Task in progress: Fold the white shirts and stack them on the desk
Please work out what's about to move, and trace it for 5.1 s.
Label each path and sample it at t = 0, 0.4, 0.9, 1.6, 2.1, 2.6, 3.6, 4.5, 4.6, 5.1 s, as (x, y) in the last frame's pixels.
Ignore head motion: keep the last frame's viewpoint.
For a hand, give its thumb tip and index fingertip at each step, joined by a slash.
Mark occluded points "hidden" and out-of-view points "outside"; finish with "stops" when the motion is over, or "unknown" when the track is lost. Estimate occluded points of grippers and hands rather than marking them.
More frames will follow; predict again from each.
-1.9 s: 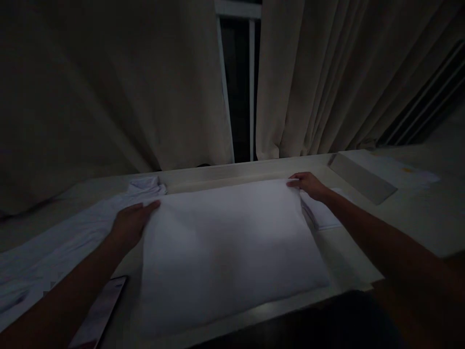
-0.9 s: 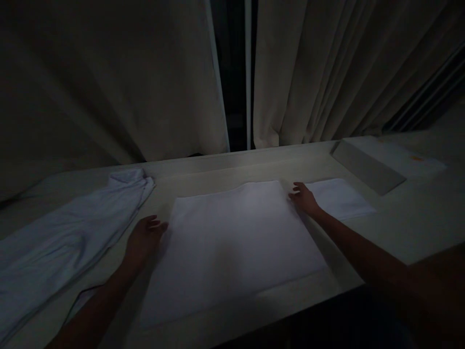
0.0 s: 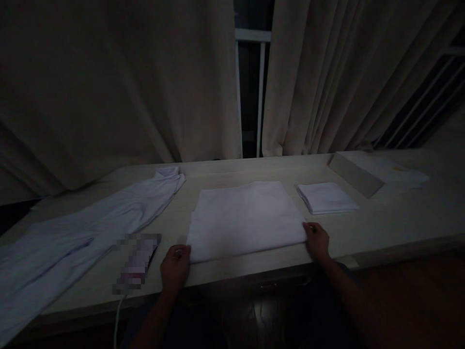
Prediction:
left hand: (189, 247)/(186, 249) (189, 248)/(186, 248) (191, 246)/(186, 249) (189, 247)/(188, 249) (190, 247)/(188, 249) (190, 247)/(188, 248) (248, 245)/(233, 231) (234, 240)/(221, 226) (233, 241)/(221, 226) (224, 240)/(206, 230)
right hand: (306, 223)/(307, 225) (305, 224)/(306, 225) (310, 228)/(309, 223) (293, 234)/(293, 229) (222, 282)/(224, 258) (293, 253)/(299, 237) (293, 253)/(298, 238) (249, 235)/(250, 219) (241, 230)/(243, 215) (244, 230)/(247, 216)

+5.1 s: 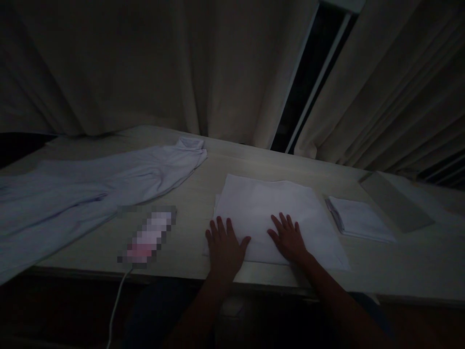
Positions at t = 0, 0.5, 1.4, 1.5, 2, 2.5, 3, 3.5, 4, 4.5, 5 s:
right hand: (270, 230)/(273, 215) (212, 233)/(212, 217) (208, 187)/(217, 178) (209, 186)/(217, 176) (217, 237)/(216, 217) (280, 253)/(280, 232) (310, 253)/(312, 235) (337, 253)/(330, 241) (334, 260)/(336, 247) (317, 225)/(322, 218) (307, 198)/(313, 194)

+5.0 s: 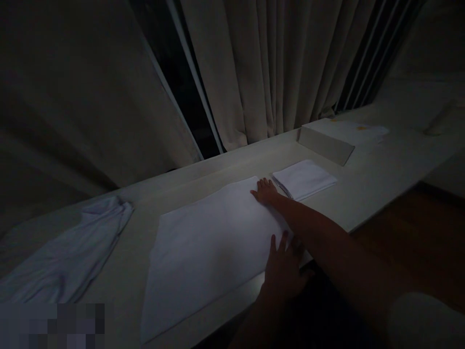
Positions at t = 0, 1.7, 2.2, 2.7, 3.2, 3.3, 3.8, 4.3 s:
left hand: (316, 273)/(308, 240) (172, 220)/(165, 214) unknown
right hand: (252, 191)/(259, 182) (253, 178)/(261, 178) (254, 175)/(259, 175) (305, 236)/(309, 234) (305, 240)/(305, 237) (306, 238)/(305, 236) (308, 237)/(308, 235) (234, 318)/(227, 287)

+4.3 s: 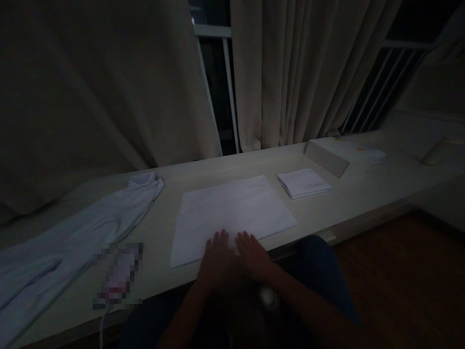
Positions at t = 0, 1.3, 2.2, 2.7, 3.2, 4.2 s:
left hand: (234, 253)/(233, 237) (194, 247)/(180, 237) (190, 248)/(178, 237) (191, 247)/(179, 237) (191, 248)/(179, 237) (227, 239)/(222, 222)
right hand: (235, 259)/(233, 241) (179, 231)/(177, 222) (179, 197)/(180, 197) (172, 209)/(170, 205) (170, 207)/(172, 198) (279, 214)/(277, 206)

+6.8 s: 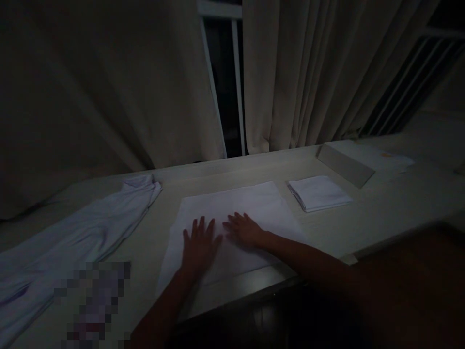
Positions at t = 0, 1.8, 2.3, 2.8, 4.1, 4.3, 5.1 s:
partly folded white shirt: (231, 233) (230, 284) (222, 249) (234, 235) (235, 247) (234, 247) (231, 244)
right hand: (229, 236)/(225, 223) (354, 269)/(342, 265) (297, 166)/(299, 159) (288, 211)/(286, 199) (313, 251)/(312, 255) (304, 250)/(301, 240) (272, 235)/(274, 225)

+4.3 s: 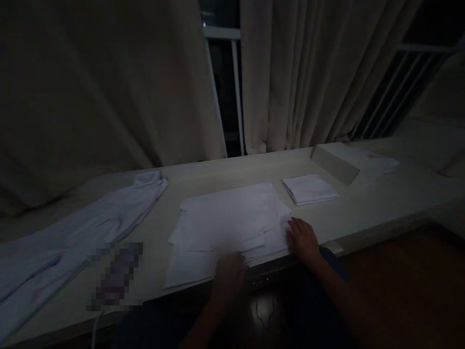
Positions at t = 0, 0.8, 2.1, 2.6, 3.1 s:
left hand: (243, 269)/(245, 260) (177, 236)/(167, 233) (180, 235)/(182, 240) stops
right hand: (289, 234)/(287, 226) (263, 223)/(265, 215) (174, 228)/(173, 228) (176, 225)/(174, 227) (171, 234)/(175, 230)

